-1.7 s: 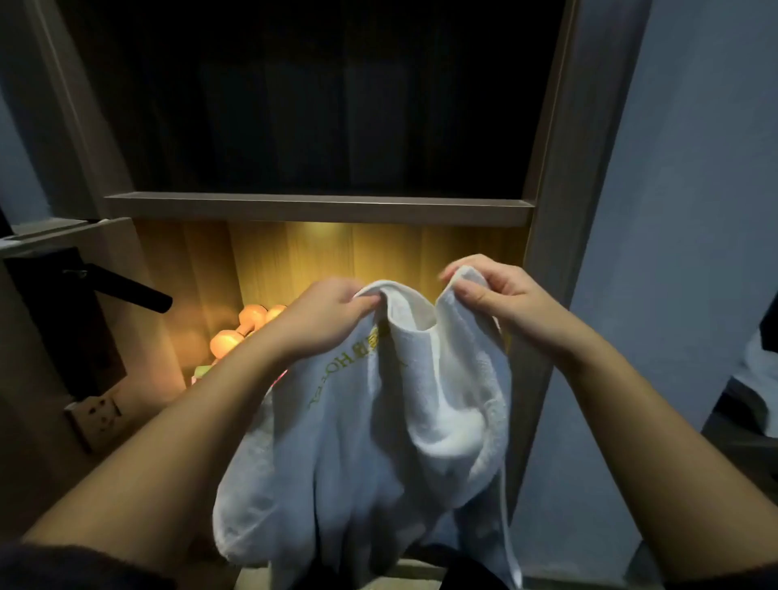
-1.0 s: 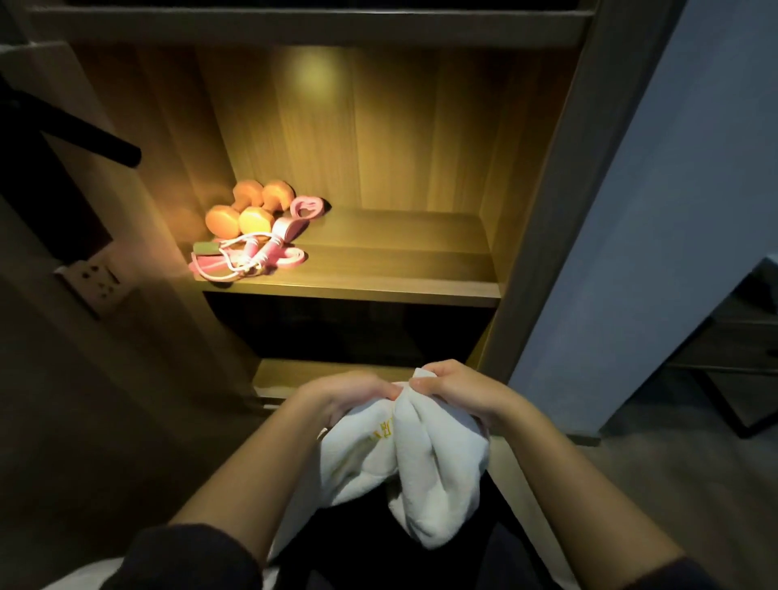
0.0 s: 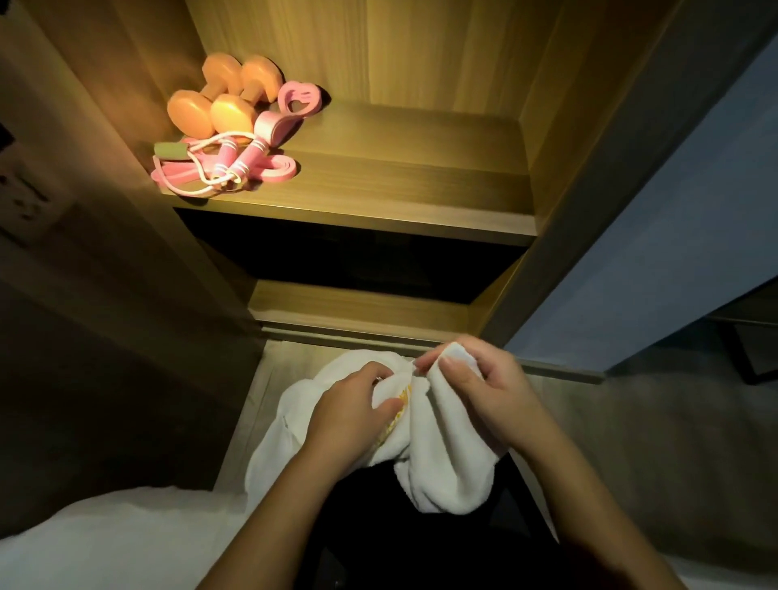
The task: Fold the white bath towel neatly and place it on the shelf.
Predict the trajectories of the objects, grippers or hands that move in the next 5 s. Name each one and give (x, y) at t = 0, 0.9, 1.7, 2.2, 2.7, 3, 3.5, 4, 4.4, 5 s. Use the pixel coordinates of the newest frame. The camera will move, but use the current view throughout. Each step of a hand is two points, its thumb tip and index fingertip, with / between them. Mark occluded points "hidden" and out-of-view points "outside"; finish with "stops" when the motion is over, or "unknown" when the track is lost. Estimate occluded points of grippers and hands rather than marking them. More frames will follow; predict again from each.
white bath towel with gold logo: (407, 426) (391, 435) (359, 411) (354, 418) (356, 410) (359, 404) (363, 386) (353, 383) (352, 387) (366, 364)
left hand: (398, 393)/(392, 374) (362, 397)/(358, 381) (322, 419)/(312, 425) (309, 411)/(312, 417) (314, 434)/(315, 424) (312, 426)/(312, 420) (298, 385)/(292, 412) (334, 352)/(325, 379) (310, 405)/(324, 406) (330, 397)/(328, 422)
right hand: (440, 356)/(420, 363) (376, 401)/(379, 403) (383, 390)/(398, 402) (378, 403)/(395, 410) (386, 392)/(391, 403) (393, 384)/(400, 391) (418, 353)/(425, 370) (350, 411)/(372, 416) (354, 390)/(376, 401) (349, 414)/(353, 409)

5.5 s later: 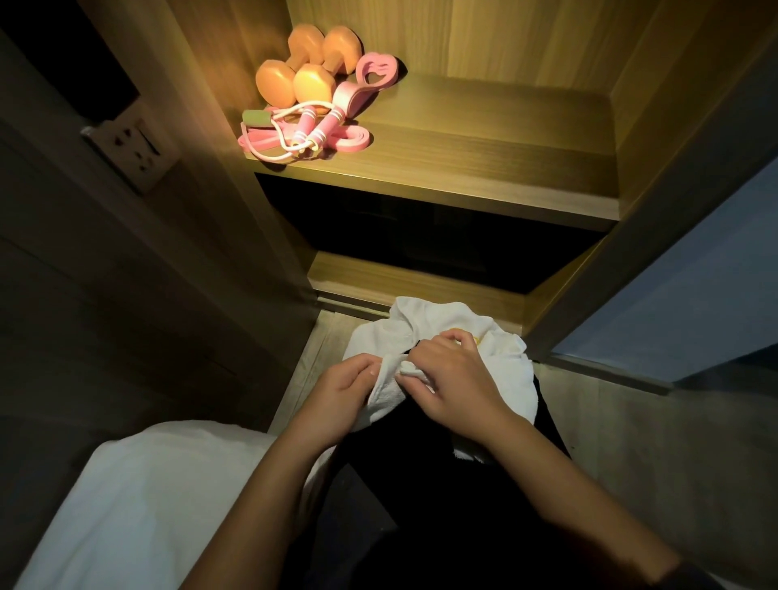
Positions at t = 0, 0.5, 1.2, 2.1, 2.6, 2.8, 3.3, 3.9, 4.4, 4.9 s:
white bath towel with gold logo: (413, 341) (418, 338) (416, 342) (421, 340) (429, 297) (455, 245) (475, 223) (467, 247) (477, 207) (469, 246)
left hand: (376, 364)/(392, 376) (385, 347)/(385, 358) (392, 370)/(399, 360) (348, 314)/(354, 315) (144, 140)/(153, 141) (133, 96)/(146, 103) outside outside outside outside
right hand: (400, 368)/(421, 379) (396, 373)/(413, 379) (402, 372)/(414, 381) (460, 322)/(463, 334) (773, 141)/(758, 159) outside outside outside outside outside

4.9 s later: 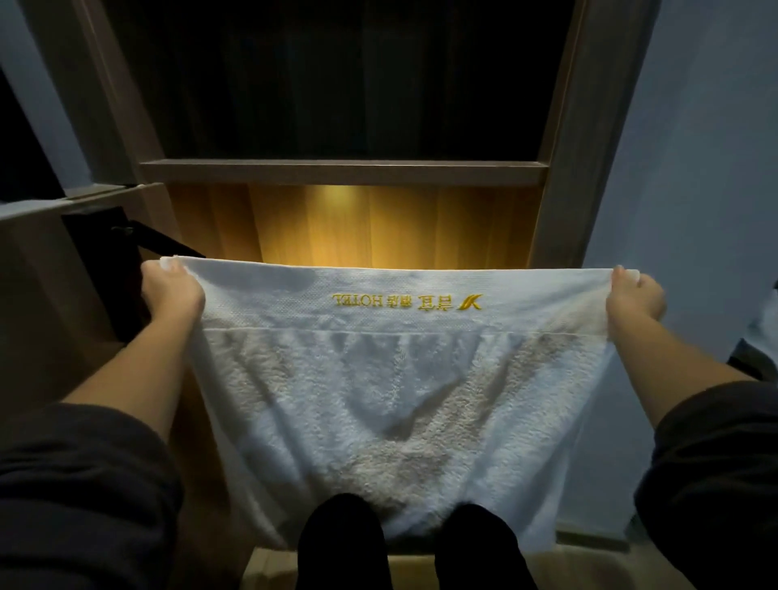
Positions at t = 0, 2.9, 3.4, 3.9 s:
white bath towel with gold logo: (395, 401) (402, 493) (396, 481) (399, 487)
right hand: (623, 267)/(617, 286) (403, 379)/(391, 391) stops

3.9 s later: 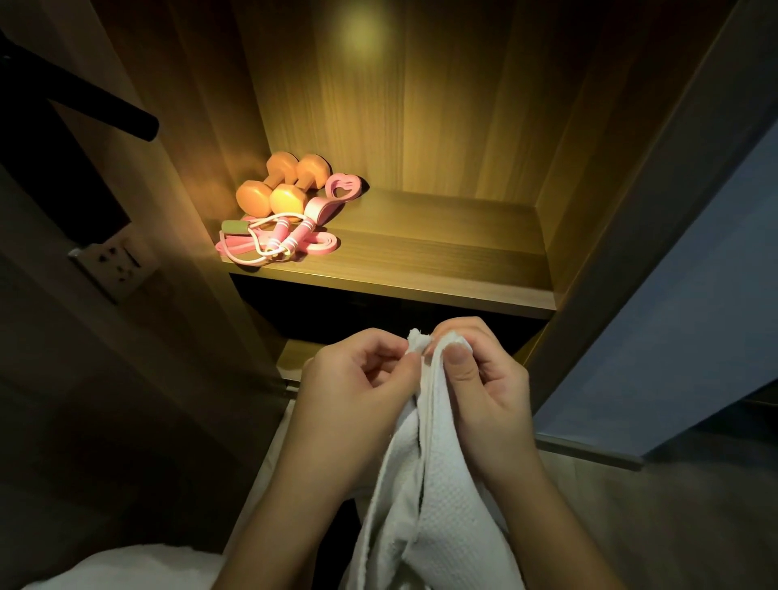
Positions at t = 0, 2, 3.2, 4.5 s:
white bath towel with gold logo: (425, 493) (458, 509) (483, 503) (431, 362)
left hand: (417, 355)/(419, 360) (417, 538)/(415, 523) (486, 553)/(460, 501) (291, 315)/(310, 301)
right hand: (449, 336)/(421, 348) (494, 376)/(488, 374) (501, 377)/(498, 386) (580, 194)/(556, 193)

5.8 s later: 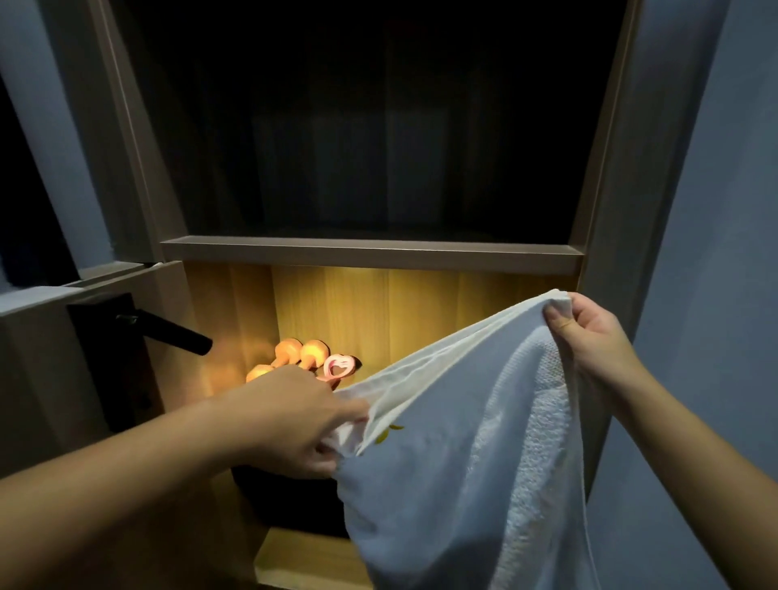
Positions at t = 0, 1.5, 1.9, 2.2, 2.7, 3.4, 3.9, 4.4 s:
white bath towel with gold logo: (474, 456) (452, 442) (477, 445) (496, 446) (490, 452) (422, 432) (427, 423) (427, 450)
left hand: (346, 450)/(361, 424) (322, 345)/(305, 321) (342, 387)/(335, 379) (346, 397)/(346, 393) (351, 457)/(349, 445) (321, 295)/(315, 296) (305, 273)/(300, 273) (312, 289)/(304, 294)
right hand: (547, 305)/(534, 302) (556, 285)/(541, 289) (540, 266)/(523, 270) (560, 271)/(549, 278) (552, 291)/(543, 298) (535, 284)/(546, 288) (540, 255)/(552, 261) (527, 273)/(538, 277)

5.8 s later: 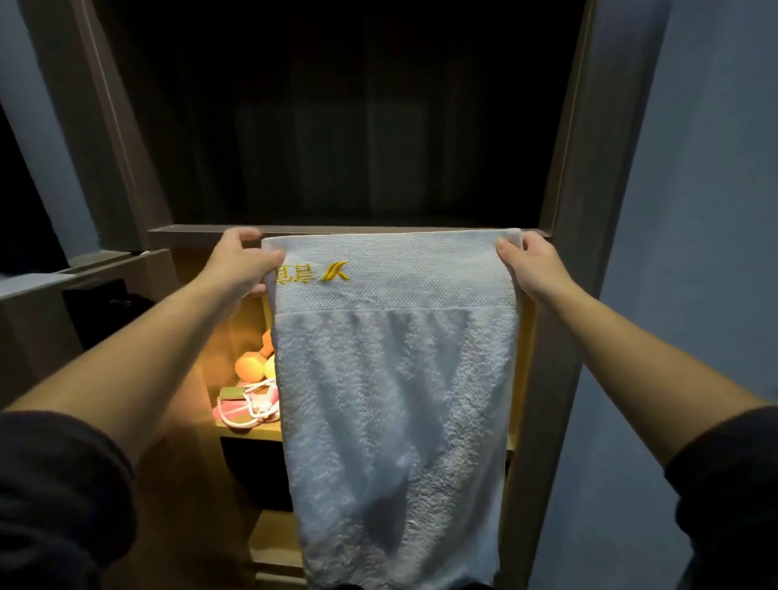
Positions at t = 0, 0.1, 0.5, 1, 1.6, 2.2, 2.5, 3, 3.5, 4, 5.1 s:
white bath towel with gold logo: (395, 401) (392, 400) (395, 375) (402, 387) (393, 355) (401, 342) (402, 350) (404, 367) (427, 536) outside outside
left hand: (282, 252)/(271, 239) (280, 259)/(282, 266) (281, 222)/(288, 228) (299, 237)/(306, 255) (295, 201)/(301, 221) (284, 164)/(293, 195) (291, 177)/(300, 209) (274, 198)/(291, 233) (201, 357)/(249, 387) outside/(96, 372) (319, 574)/(306, 589)
right hand: (497, 237)/(494, 245) (489, 241)/(481, 249) (506, 218)/(503, 229) (500, 243)/(502, 257) (494, 207)/(494, 221) (514, 171)/(511, 187) (515, 184)/(510, 199) (533, 207)/(533, 231) (658, 364)/(628, 367) outside (498, 562)/(504, 565)

